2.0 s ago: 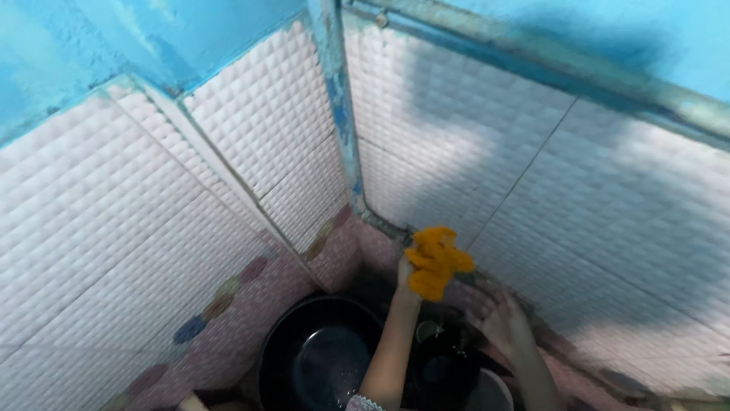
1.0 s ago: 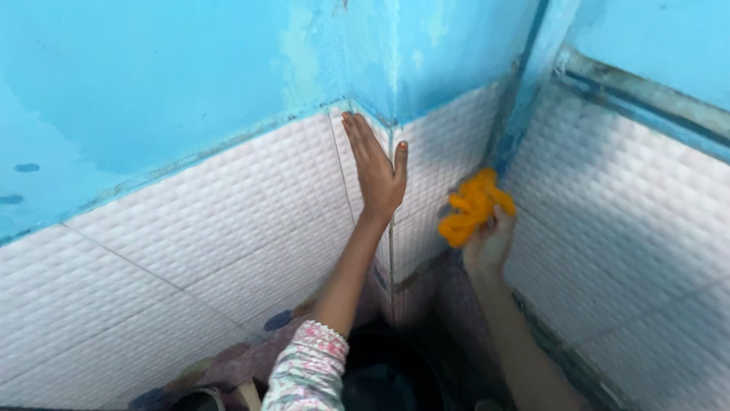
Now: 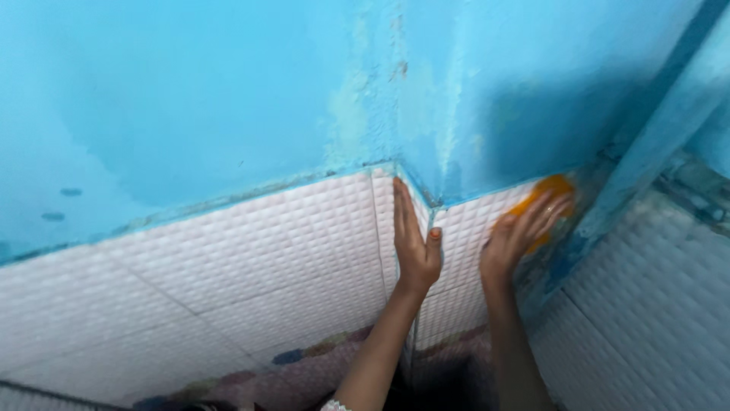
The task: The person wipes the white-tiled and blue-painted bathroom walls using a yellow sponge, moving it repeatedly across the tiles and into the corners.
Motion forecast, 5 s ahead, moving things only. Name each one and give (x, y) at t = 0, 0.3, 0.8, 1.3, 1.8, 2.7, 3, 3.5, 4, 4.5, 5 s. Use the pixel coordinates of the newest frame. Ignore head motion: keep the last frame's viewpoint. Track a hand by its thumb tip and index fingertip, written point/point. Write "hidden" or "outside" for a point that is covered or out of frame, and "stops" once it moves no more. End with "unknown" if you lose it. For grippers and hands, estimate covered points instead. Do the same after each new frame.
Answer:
yellow sponge cloth: (543, 205) (480, 240) (453, 218) (419, 291) (450, 219) (362, 193) (356, 180) (309, 207) (356, 190) (334, 216) (295, 203)
left hand: (436, 228)/(402, 187) (432, 229)/(403, 189) (365, 233)/(358, 211) (293, 239)/(303, 215) (295, 239)/(302, 214) (304, 244)/(310, 219) (300, 243)/(307, 216) (306, 241)/(309, 221) (299, 241)/(310, 217) (171, 267)/(174, 246) (182, 264)/(185, 243)
right hand: (512, 217)/(548, 195) (451, 263)/(454, 241) (416, 227)/(416, 210) (401, 285)/(385, 261) (404, 214)/(402, 185) (366, 193)/(362, 168) (354, 188)/(380, 159) (301, 222)/(303, 186) (340, 199)/(342, 176) (325, 219)/(348, 201) (293, 213)/(310, 182)

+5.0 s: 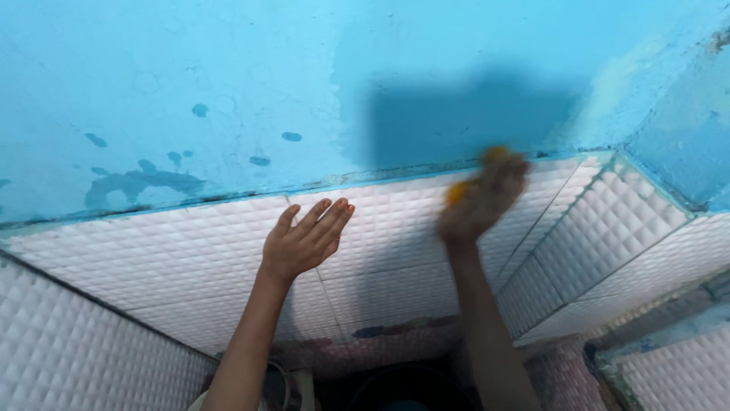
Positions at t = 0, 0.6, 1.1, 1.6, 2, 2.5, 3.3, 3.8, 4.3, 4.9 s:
yellow sponge cloth: (479, 178) (474, 185) (477, 189) (235, 230) (185, 290) (277, 247) (537, 175) (418, 206) (177, 320) (231, 259)
left hand: (338, 225)/(352, 205) (337, 227)/(351, 204) (316, 246)/(313, 222) (277, 352)/(245, 331) (251, 383)/(218, 366) (280, 357)/(255, 330) (403, 325)/(388, 295) (322, 372)/(297, 351) outside (254, 380)/(233, 365)
right hand: (475, 189)/(502, 157) (470, 195)/(511, 179) (459, 203)/(497, 181) (213, 246)/(203, 212) (136, 304)/(91, 294) (243, 257)/(227, 237) (513, 182)/(544, 153) (365, 210)/(381, 179) (133, 334)/(91, 323) (198, 270)/(168, 255)

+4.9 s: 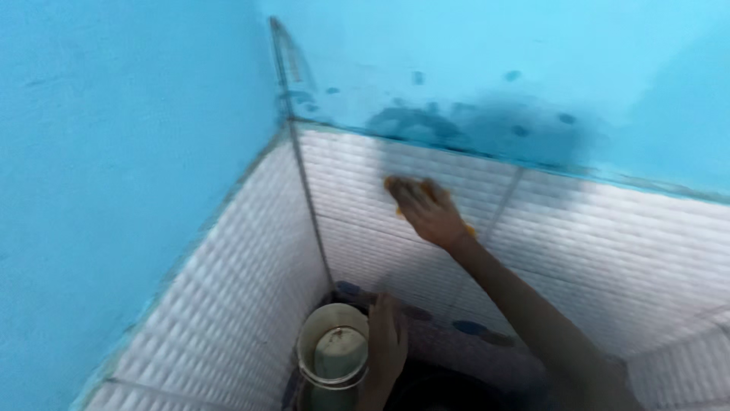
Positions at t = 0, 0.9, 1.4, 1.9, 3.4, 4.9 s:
yellow sponge cloth: (431, 209) outside outside (663, 213) outside outside
left hand: (402, 314)/(393, 293) (548, 221)/(554, 195) (551, 219)/(558, 193) (552, 222)/(565, 197) (535, 237)/(487, 189) (573, 338)/(561, 289)
right hand: (401, 208)/(391, 186) outside outside (642, 219)/(676, 191) outside (723, 409)/outside

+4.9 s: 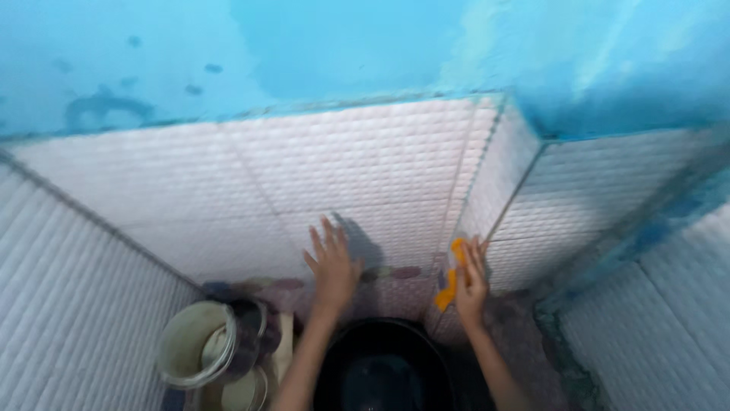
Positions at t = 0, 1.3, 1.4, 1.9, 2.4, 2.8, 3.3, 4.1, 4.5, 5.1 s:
yellow sponge cloth: (452, 276) (405, 358) (426, 366) outside outside outside outside outside outside outside
left hand: (362, 262)/(336, 227) (390, 366)/(397, 344) (405, 373)/(414, 350) outside outside outside outside outside outside outside
right hand: (463, 266)/(468, 246) (423, 356)/(414, 334) (446, 360)/(434, 343) outside outside outside outside outside outside outside

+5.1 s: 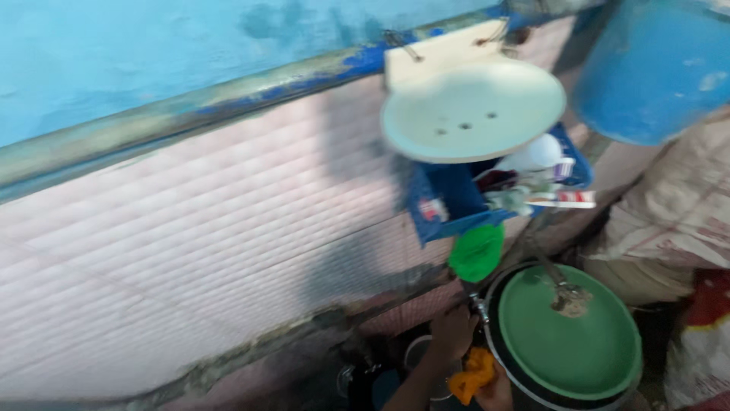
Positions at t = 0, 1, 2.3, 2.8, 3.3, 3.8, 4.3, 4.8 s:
yellow sponge cloth: (472, 374) (322, 210) outside (193, 398) (242, 291) (205, 328) (314, 371) (428, 219)
left hand: (475, 318)/(465, 316) outside outside outside outside outside outside outside
right hand: (492, 342)/(465, 330) (288, 229)/(276, 190) outside outside (212, 325)/(173, 304) (183, 344)/(141, 337) (317, 392)/(275, 388) (403, 240)/(453, 208)

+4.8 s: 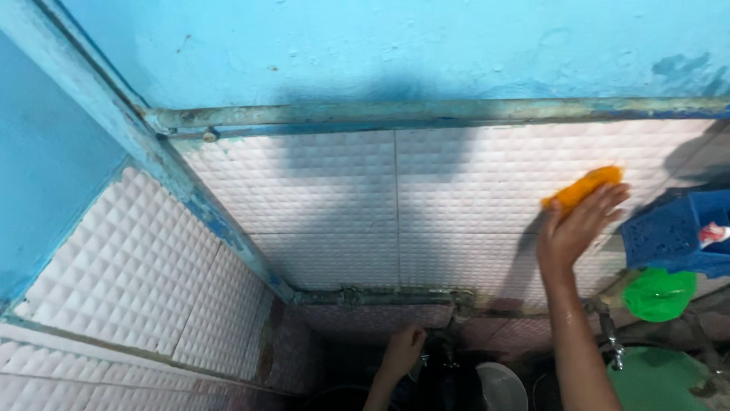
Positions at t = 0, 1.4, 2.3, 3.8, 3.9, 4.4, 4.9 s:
yellow sponge cloth: (583, 190) (465, 267) (540, 249) (444, 287) (438, 288) (420, 297) (446, 304)
left hand: (423, 334)/(421, 332) (447, 307)/(447, 297) (463, 309)/(466, 301) (445, 305)/(430, 285) (446, 303)/(432, 283) (417, 295)/(414, 284) (432, 301)/(433, 294)
right hand: (557, 200)/(608, 186) (473, 272)/(478, 247) (548, 247)/(556, 238) (457, 274)/(464, 267) (448, 279)/(452, 274) (428, 314)/(431, 289) (438, 313)/(448, 286)

